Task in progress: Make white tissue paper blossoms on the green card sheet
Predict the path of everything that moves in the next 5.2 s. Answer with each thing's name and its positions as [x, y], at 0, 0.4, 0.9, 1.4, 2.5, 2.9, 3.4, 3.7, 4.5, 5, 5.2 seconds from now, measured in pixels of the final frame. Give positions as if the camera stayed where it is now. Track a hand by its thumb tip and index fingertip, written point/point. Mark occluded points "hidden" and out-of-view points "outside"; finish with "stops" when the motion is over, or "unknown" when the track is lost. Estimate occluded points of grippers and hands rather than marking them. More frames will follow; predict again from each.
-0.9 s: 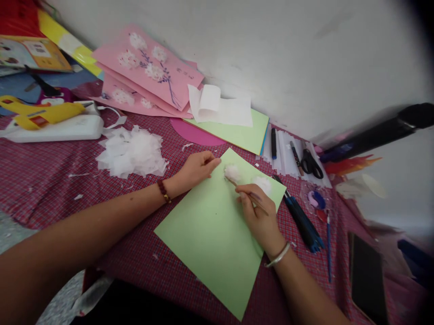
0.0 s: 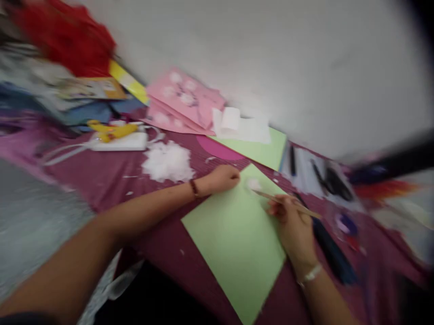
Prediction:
thin wooden stick: [285, 203] hidden hidden hidden [279, 208] [285, 211] [285, 217] [284, 214] [286, 205] [286, 204] [283, 203]
small white tissue square: hidden hidden hidden [160, 158] [249, 204] [261, 205] [260, 209] [261, 204] [240, 182] stops
small white tissue square: hidden hidden hidden hidden hidden [247, 217] [213, 207] stops
left hand: [238, 181]/[237, 188] [203, 219]/[201, 221] [148, 177]/[165, 170] [158, 157]/[159, 163] [248, 209]/[253, 199] [249, 220]/[253, 212] [259, 210]/[254, 207] [262, 200]/[256, 202] [240, 179]/[238, 179] stops

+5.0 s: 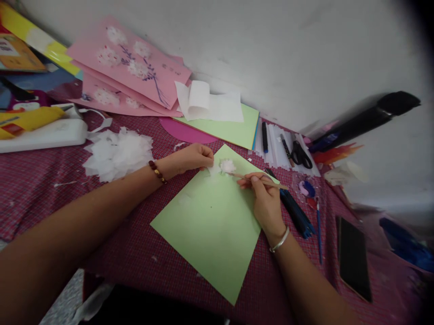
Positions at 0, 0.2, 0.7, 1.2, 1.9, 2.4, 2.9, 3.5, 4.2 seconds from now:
thin wooden stick: [259, 181] [256, 182] [255, 180] [263, 180] [251, 183] [240, 196] [257, 184] stops
small white tissue square: [214, 168] [213, 167] [214, 169] [224, 169] [224, 171] hidden hidden hidden hidden
small white tissue square: hidden hidden hidden hidden hidden [210, 174] [212, 175] [213, 168] [226, 169]
left hand: [213, 165]/[210, 167] [212, 163]/[210, 165] [212, 165]/[210, 168] [219, 169]/[219, 169] [221, 169]/[220, 170] [209, 170]/[216, 170] [206, 177]/[217, 175] [210, 170]/[214, 166] [220, 172]/[220, 176]
right hand: [252, 176]/[245, 177] [248, 176]/[243, 180] [249, 175]/[243, 176] [256, 175]/[251, 177] [245, 179]/[238, 182] [235, 193]/[226, 191] [254, 180]/[248, 182] [249, 177]/[242, 177] [252, 176]/[244, 177]

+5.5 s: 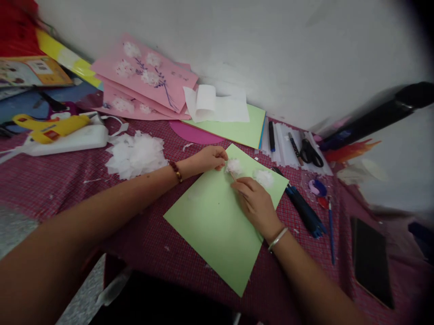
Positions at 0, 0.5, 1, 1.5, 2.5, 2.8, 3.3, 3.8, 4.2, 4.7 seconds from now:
thin wooden stick: [243, 194] [271, 183] [268, 184] [270, 180] [263, 183] [256, 185] [274, 185] [264, 185] stops
small white tissue square: [195, 197] [196, 193] [194, 194] [231, 171] [230, 167] hidden hidden hidden hidden hidden
left hand: [224, 162]/[227, 162] [187, 193]/[193, 194] [194, 194]/[193, 200] [223, 176]/[222, 179] [229, 159]/[225, 163] [222, 159]/[222, 163] [225, 156]/[224, 164] [166, 132]/[172, 137] [149, 143]/[156, 143] [142, 143]/[143, 141]
right hand: [240, 192]/[230, 189] [262, 177]/[255, 180] [263, 177]/[257, 183] [265, 173]/[256, 178] [257, 178]/[249, 183] [251, 182]/[244, 183] [266, 179]/[259, 183] [256, 181]/[252, 185] stops

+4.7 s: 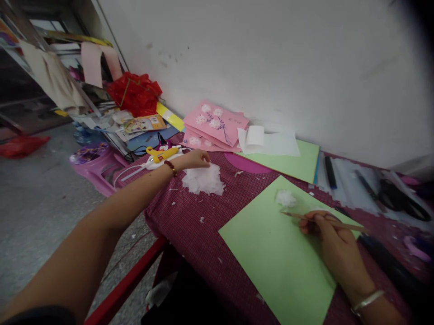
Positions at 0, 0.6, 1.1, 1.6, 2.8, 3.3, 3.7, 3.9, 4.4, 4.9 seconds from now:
thin wooden stick: [323, 222] [325, 219] [320, 218] [322, 217] [314, 214] [318, 218] [309, 219] [304, 220] [294, 224] [286, 218]
small white tissue square: [210, 168] [203, 149] [274, 183] [264, 190] [280, 202] [281, 199] [282, 198] [282, 196] hidden hidden
left hand: [208, 166]/[208, 165] [204, 153]/[199, 157] [274, 184]/[275, 183] [269, 186]/[267, 189] [274, 197]/[277, 202] [273, 194]/[276, 198] [274, 194]/[277, 198] [274, 193]/[277, 196] [269, 186]/[273, 187] [270, 186]/[274, 188]
right hand: [312, 214]/[306, 218] [318, 213]/[310, 218] [311, 211]/[302, 214] [313, 210]/[304, 211] [308, 209]/[298, 211] [311, 214]/[301, 214] [303, 214]/[293, 214] [299, 217]/[290, 215] [292, 223]/[281, 218] [292, 225]/[281, 218]

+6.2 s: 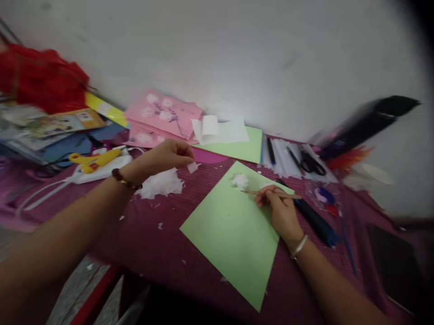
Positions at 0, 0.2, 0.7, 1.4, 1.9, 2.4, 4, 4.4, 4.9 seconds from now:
thin wooden stick: [271, 194] [272, 195] [265, 196] [252, 202] [259, 200] [270, 196] [255, 203] [252, 206] [261, 201]
small white tissue square: [193, 167] [230, 183] [226, 185] [226, 188] [230, 188] [231, 191] [240, 184] [240, 180] hidden
left hand: [194, 162]/[193, 163] [230, 182]/[229, 182] [226, 183]/[225, 184] [222, 185]/[225, 188] [223, 184]/[240, 183] [231, 188]/[232, 186] [236, 182]/[238, 184] [235, 178]/[237, 181] [231, 175]/[237, 176]
right hand: [267, 190]/[263, 195] [265, 190]/[261, 195] [259, 192]/[253, 197] [249, 202]/[241, 199] [255, 199]/[248, 198] [263, 191]/[256, 196] [252, 202]/[246, 200] [250, 206]/[243, 204] unknown

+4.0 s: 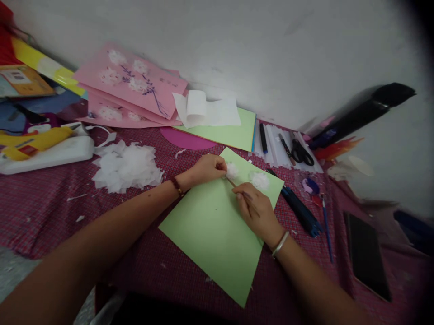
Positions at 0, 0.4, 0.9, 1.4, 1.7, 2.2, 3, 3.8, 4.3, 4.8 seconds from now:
thin wooden stick: [243, 197] [239, 199] [249, 194] [259, 189] [254, 189] [246, 189] [251, 184] [237, 198] [235, 195] hidden
small white tissue square: hidden hidden hidden [122, 147] [127, 138] [224, 158] [228, 172] hidden hidden hidden
left hand: [222, 172]/[225, 174] [222, 167]/[223, 171] [217, 165]/[224, 165] [115, 144]/[123, 143] [121, 135]/[122, 136] [226, 154]/[224, 157] [218, 172]/[222, 175] [219, 155]/[219, 158] [218, 162]/[220, 163] [203, 149]/[205, 152]

